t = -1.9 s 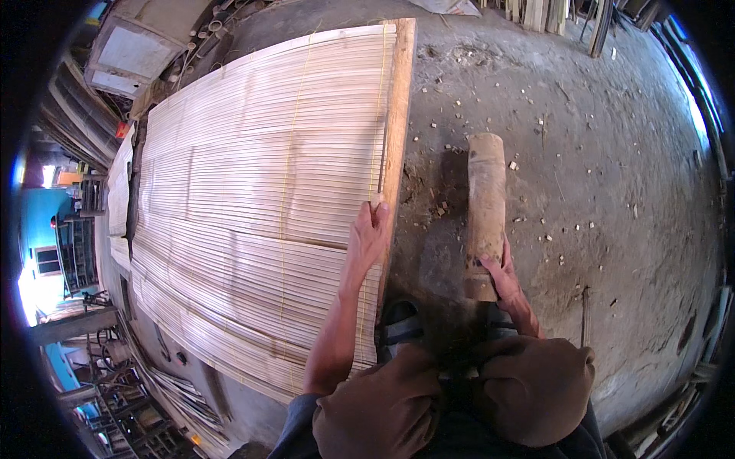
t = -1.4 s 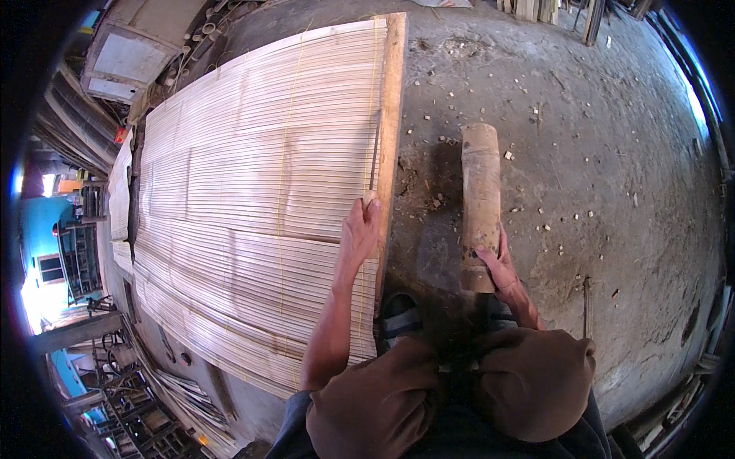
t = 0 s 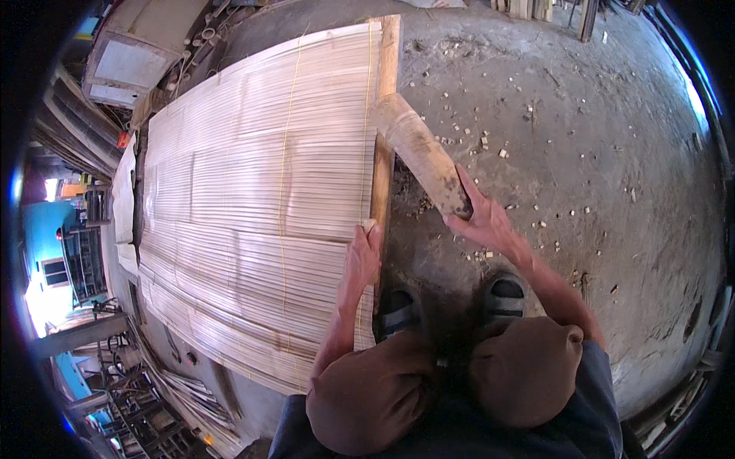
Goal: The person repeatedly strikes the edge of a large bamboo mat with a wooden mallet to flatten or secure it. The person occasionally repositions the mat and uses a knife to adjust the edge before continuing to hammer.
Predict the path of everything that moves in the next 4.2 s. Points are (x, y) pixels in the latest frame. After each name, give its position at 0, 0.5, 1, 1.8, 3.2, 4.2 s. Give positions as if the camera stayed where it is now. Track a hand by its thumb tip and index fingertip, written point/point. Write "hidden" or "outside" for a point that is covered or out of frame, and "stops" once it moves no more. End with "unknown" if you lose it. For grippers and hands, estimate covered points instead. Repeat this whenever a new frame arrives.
thick bamboo log mallet: (423, 155) (444, 180) (448, 180) (422, 165) (436, 118) (447, 158)
long knife with wooden handle: (372, 193) (368, 194) (369, 203) (368, 208) (367, 216) (361, 229)
left hand: (378, 225)/(369, 235) (367, 225)/(360, 231) (368, 235)/(361, 242) (369, 240)/(359, 244) (369, 250)/(359, 259) (363, 262)/(353, 267)
right hand: (450, 217)/(464, 166) (457, 236)/(474, 194) (458, 236)/(478, 193) (447, 227)/(459, 175) (459, 217)/(489, 148) (464, 231)/(487, 174)

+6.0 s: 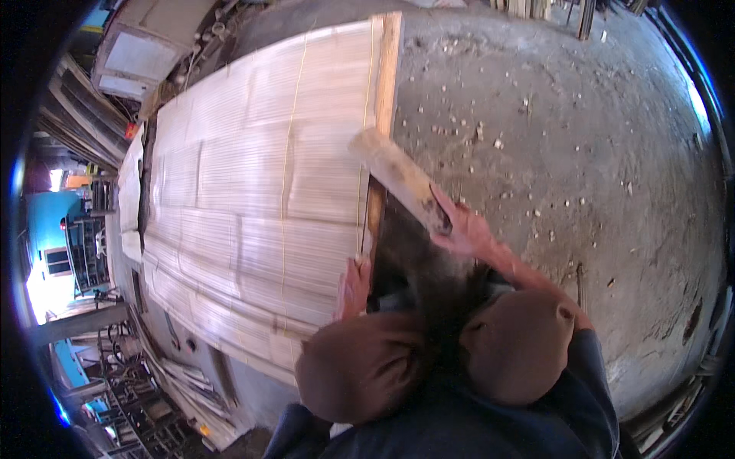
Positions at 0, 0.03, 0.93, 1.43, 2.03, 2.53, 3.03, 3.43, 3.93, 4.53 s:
thick bamboo log mallet: (403, 181) (405, 174) (432, 82) (477, 103) (405, 135) (391, 144) (422, 168) (452, 188) (451, 192) (475, 164)
long knife with wooden handle: (364, 233) (367, 226) (366, 229) (366, 235) (365, 230) (367, 246) (356, 244) (306, 218) (361, 260) (395, 249)
left hand: (370, 258)/(361, 263) (369, 257)/(359, 262) (366, 262)/(359, 267) (367, 272)/(361, 278) (369, 266)/(360, 268) (372, 279)/(362, 278) (360, 282)/(350, 276) (310, 269)/(314, 268) (365, 303)/(357, 302) (414, 260)/(411, 248)
right hand: (436, 236)/(441, 181) (436, 236)/(439, 182) (424, 174)/(482, 58) (431, 171)/(530, 58) (442, 207)/(448, 146) (431, 235)/(445, 167) (448, 234)/(464, 178) (461, 234)/(482, 193) (456, 236)/(478, 198) (488, 213)/(501, 181)

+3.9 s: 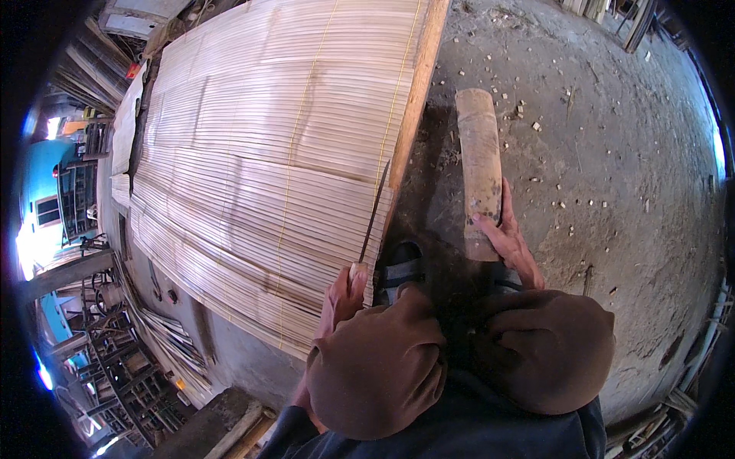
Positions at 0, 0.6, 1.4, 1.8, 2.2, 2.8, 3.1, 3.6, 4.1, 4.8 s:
thick bamboo log mallet: (481, 169) (512, 144) (496, 141) stops
long knife with wooden handle: (370, 229) (430, 221) (575, 170) (564, 145) stops
large bamboo slat mat: (260, 143) (260, 143) (260, 143) (260, 143) (260, 143) (232, 221) (234, 186) (245, 174) (255, 141) (267, 119)
left hand: (368, 278)/(357, 276) (427, 235)/(424, 222) (428, 223)/(411, 186) (395, 239)/(379, 205) (389, 236)/(389, 201) (278, 365)/(275, 380) (276, 337)/(288, 338) (274, 332)/(263, 343) (393, 240)/(377, 204) (358, 237)/(338, 202)
right hand: (476, 216)/(502, 180) (511, 198)/(529, 167) (564, 211)/(572, 214) (516, 131)/(519, 126) (402, 150)/(401, 161) (383, 154)/(383, 161) (361, 50)/(363, 61) (471, 46)/(468, 18) (394, 22)/(394, 32) (403, 97)/(398, 112)

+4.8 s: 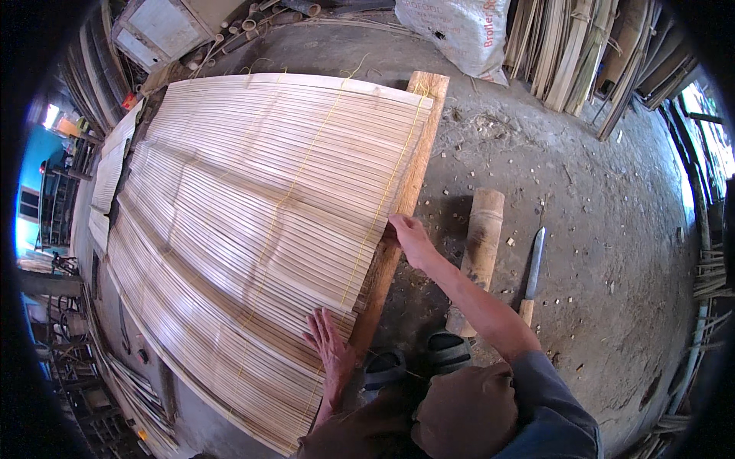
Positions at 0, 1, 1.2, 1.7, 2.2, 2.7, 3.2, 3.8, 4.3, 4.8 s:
large bamboo slat mat: (258, 218) (266, 194) (267, 193) (265, 188) (266, 197) (252, 213) (264, 197) (257, 214) (248, 225) (249, 213)
left hand: (340, 342)/(323, 310) (353, 341)/(333, 307) (353, 340)/(333, 306) (343, 342)/(334, 309) (363, 313)/(360, 281) (412, 315)/(417, 284) (373, 320)/(375, 288) (364, 315)/(365, 289) (350, 307)/(329, 282) (350, 310)/(330, 286)
right hand: (390, 213)/(384, 226) (407, 128)/(415, 123) (416, 132)/(419, 139) (394, 138)/(404, 148) (407, 108)/(422, 116) (451, 115)/(461, 123) (431, 161)/(433, 156) (379, 244)/(377, 217) (423, 238)/(426, 214) (518, 311)/(542, 293)

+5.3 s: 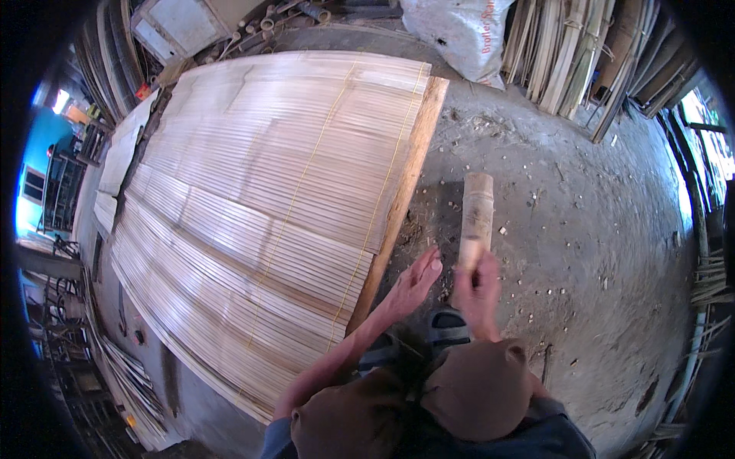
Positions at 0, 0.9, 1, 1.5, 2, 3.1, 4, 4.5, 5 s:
thick bamboo log mallet: (474, 235) (479, 236) (486, 236) (475, 235) (475, 236) (472, 236) (472, 236) (497, 129) (437, 157)
long knife with wooden handle: (435, 264) (403, 177) (407, 173) (404, 176) (408, 180) (409, 180) (409, 180) (404, 177) (400, 180)
left hand: (439, 266)/(435, 253) (383, 213)/(372, 227) (385, 208)/(375, 223) (392, 215)/(382, 226) (391, 217)/(381, 228) (389, 214)/(379, 224) (388, 215)/(378, 224) (385, 211)/(374, 221) (381, 203)/(365, 206)
right hand: (459, 273)/(469, 250) (486, 268)/(479, 262) (493, 267)/(481, 260) (479, 267)/(472, 257) (475, 267)/(474, 254) (472, 266)/(468, 258) (471, 265)/(467, 257) (487, 202)/(510, 165) (450, 196)/(465, 154)

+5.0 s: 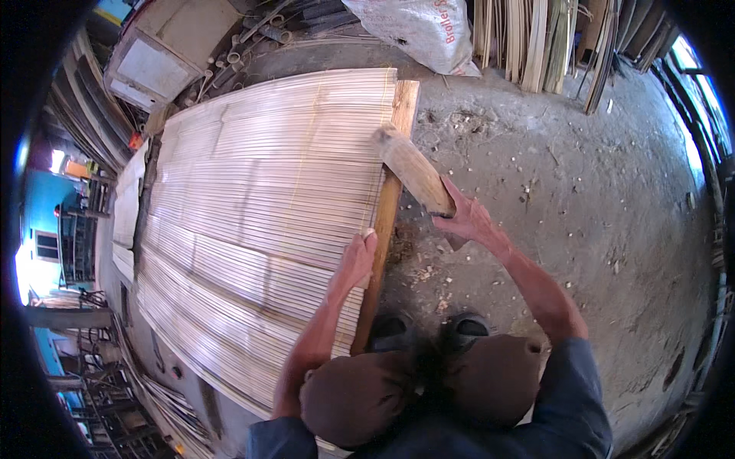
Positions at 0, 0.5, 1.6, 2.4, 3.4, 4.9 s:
thick bamboo log mallet: (416, 172) (515, 78) (447, 206) (443, 207) (542, 62) (420, 183)
left hand: (370, 225)/(356, 228) (385, 234)/(378, 245) (369, 237)/(364, 247) (373, 241)/(364, 249) (372, 250)/(369, 247) (373, 253)/(362, 256)
right hand: (436, 209)/(445, 162) (447, 150)/(474, 103) (445, 245)/(461, 211) (441, 247)/(461, 212) (491, 107)/(542, 73) (433, 236)/(446, 190)

